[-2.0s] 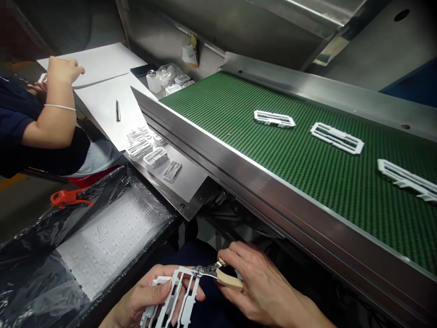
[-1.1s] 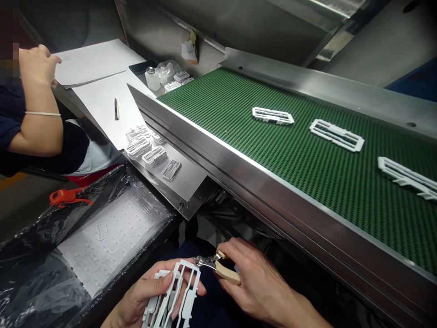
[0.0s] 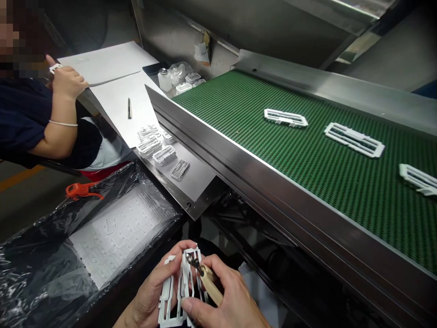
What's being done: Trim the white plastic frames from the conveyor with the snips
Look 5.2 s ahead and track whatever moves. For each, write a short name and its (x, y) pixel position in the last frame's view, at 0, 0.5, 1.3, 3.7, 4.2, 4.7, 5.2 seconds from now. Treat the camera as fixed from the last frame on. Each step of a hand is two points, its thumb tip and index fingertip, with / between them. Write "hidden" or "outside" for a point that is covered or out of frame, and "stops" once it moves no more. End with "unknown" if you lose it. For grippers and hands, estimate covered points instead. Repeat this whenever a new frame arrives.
snips with beige handles: (203, 276) (215, 267) (179, 272) hidden hidden (219, 291) (223, 292)
stack of white plastic frames: (169, 296) (175, 279) (184, 250) hidden (165, 291) (167, 282) (172, 286)
white plastic frame: (191, 284) (200, 258) hidden hidden hidden hidden hidden
white plastic frame: (286, 118) (286, 118) (286, 118) hidden (190, 297) (188, 300) (191, 303)
left hand: (186, 253)/(193, 243) (180, 236)/(193, 233) (186, 227)/(194, 234) unknown
right hand: (191, 304)/(194, 278) (209, 272)/(206, 267) (184, 274)/(180, 269) unknown

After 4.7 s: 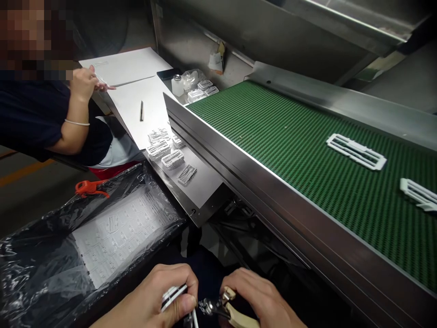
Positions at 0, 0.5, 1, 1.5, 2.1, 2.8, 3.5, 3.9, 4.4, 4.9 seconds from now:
snips with beige handles: (225, 310) (230, 313) (233, 317) (235, 314) (243, 290) (235, 305) (239, 309) (235, 309) (235, 311) (246, 280)
stack of white plastic frames: (173, 296) (178, 301) (185, 300) (187, 296) (179, 291) (182, 298) (186, 300) (186, 302) (185, 303) (184, 300)
white plastic frame: (194, 318) (198, 323) (202, 325) (204, 325) (203, 301) (203, 314) (208, 317) (210, 319) (209, 321) (209, 317)
left hand: (203, 291)/(194, 306) (207, 295)/(200, 315) (218, 294)/(209, 314) (214, 291)/(206, 312) (198, 294)/(211, 263) (193, 312)/(214, 280) (198, 314)/(218, 279) (201, 318)/(220, 285) (198, 319)/(218, 285) (199, 308)/(217, 279)
right hand: (226, 327)/(223, 307) (249, 327)/(233, 285) outside/(237, 284) outside/(255, 324) (249, 302)/(242, 293) (258, 322)/(235, 290) (257, 321)/(259, 322) (254, 327)/(237, 302) (254, 322)/(252, 318) (242, 286)/(251, 301)

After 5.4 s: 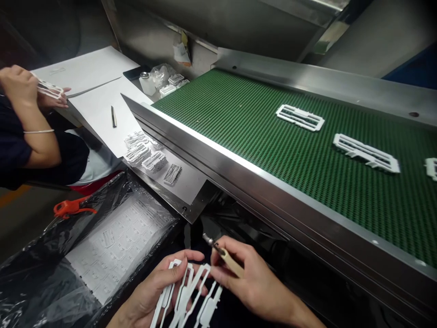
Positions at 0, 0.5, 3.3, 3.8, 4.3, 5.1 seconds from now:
snips with beige handles: (224, 255) (227, 235) hidden hidden hidden (191, 272)
stack of white plastic frames: (167, 296) (170, 286) hidden hidden (172, 227) (158, 274)
white plastic frame: (201, 299) (199, 277) hidden hidden hidden hidden
white plastic frame: (300, 118) (300, 118) (340, 101) (254, 195) (193, 262) (175, 298)
left hand: (190, 260)/(200, 259) (178, 236)/(192, 248) (373, 76)/(364, 70) unknown
right hand: (210, 271)/(215, 267) (215, 247)/(220, 246) unknown

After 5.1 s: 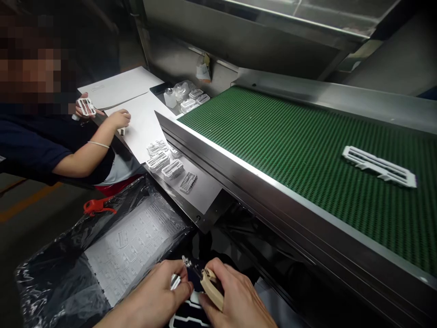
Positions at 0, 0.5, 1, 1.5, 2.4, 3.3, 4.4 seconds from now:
snips with beige handles: (208, 285) (214, 279) (220, 287) (247, 308) (252, 314) (238, 283) (246, 303)
stack of white plastic frames: (175, 282) (169, 306) (184, 310) (191, 294) (206, 293) (196, 303) (187, 319)
white plastic frame: (189, 311) (204, 315) (209, 319) (214, 322) outside (217, 304) (212, 325)
left hand: (192, 282)/(187, 288) (199, 317)/(209, 302) (208, 302)/(208, 320) (220, 292)/(210, 310) (228, 295)/(222, 309) (219, 290)/(231, 268) (209, 310)/outside
right hand: (207, 299)/(205, 286) (210, 308)/(207, 297) (212, 313)/(212, 302) outside/(248, 287) outside/(263, 314) (219, 296)/(227, 296) (264, 314)/(256, 305)

